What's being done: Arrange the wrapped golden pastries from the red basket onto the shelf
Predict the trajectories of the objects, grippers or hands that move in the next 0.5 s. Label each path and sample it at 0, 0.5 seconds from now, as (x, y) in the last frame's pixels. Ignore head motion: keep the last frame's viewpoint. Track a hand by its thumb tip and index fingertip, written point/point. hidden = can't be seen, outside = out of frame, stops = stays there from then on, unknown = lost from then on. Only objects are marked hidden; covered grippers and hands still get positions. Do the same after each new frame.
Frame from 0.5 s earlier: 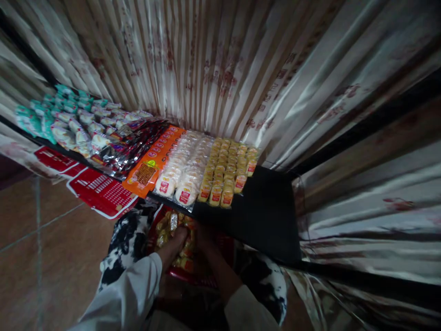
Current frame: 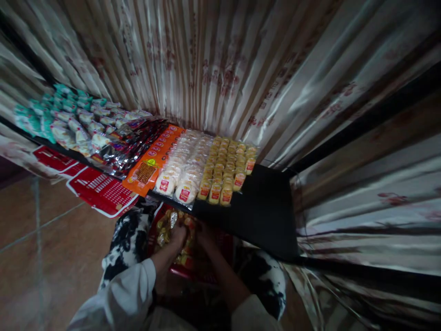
right hand: (198, 227)/(195, 221) (199, 244)/(197, 244)

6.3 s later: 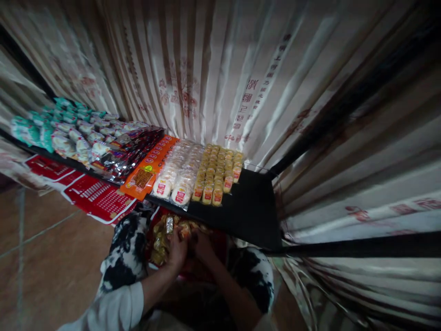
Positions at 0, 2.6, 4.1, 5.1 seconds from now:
wrapped golden pastry with red label: (185, 233) hidden (201, 250) (216, 226)
right hand: (191, 237)/(187, 234) (230, 213)/(229, 203) (206, 241)/(206, 249) (224, 232)/(222, 225)

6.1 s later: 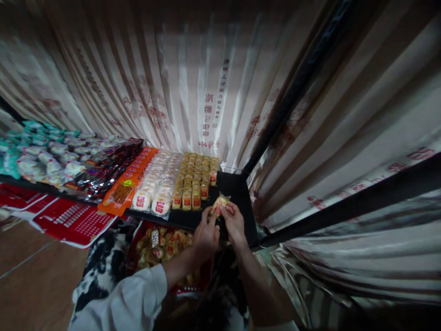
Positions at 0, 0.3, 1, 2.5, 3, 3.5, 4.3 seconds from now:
wrapped golden pastry with red label: (219, 205) (219, 191) (214, 181) stops
left hand: (218, 227)/(219, 209) (222, 205)/(221, 196) (218, 195)/(214, 188) unknown
right hand: (221, 205)/(225, 202) (220, 192)/(224, 189) (215, 184)/(218, 180) (180, 250)/(177, 247) (186, 253)/(180, 249) (189, 252)/(185, 248) (195, 243)/(193, 231)

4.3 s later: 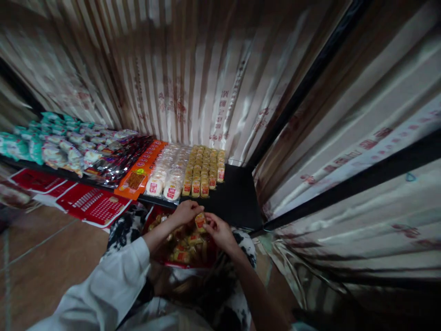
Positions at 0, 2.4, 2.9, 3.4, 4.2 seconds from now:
wrapped golden pastry with red label: (201, 222) (213, 188) stops
wrapped golden pastry with red label: hidden hidden (184, 247) (203, 221) (228, 185)
right hand: (205, 225)/(202, 215) (188, 255)/(188, 257) (191, 247)/(187, 243) (209, 223)/(211, 214) (230, 190)/(231, 186)

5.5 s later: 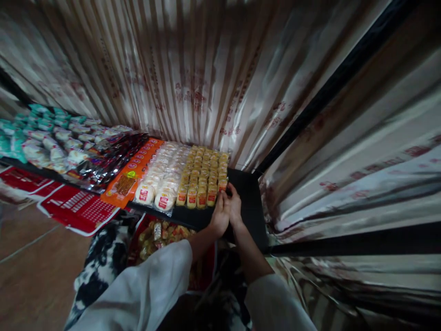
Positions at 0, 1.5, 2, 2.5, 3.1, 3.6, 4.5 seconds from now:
wrapped golden pastry with red label: hidden hidden hidden (186, 249) (218, 221) (226, 199) (221, 196)
right hand: (223, 191)/(227, 184) (193, 247)/(191, 243) (192, 248)/(189, 242) (196, 251)/(192, 237) (218, 227)/(223, 216) (228, 203)/(228, 195) (223, 200)/(223, 190)

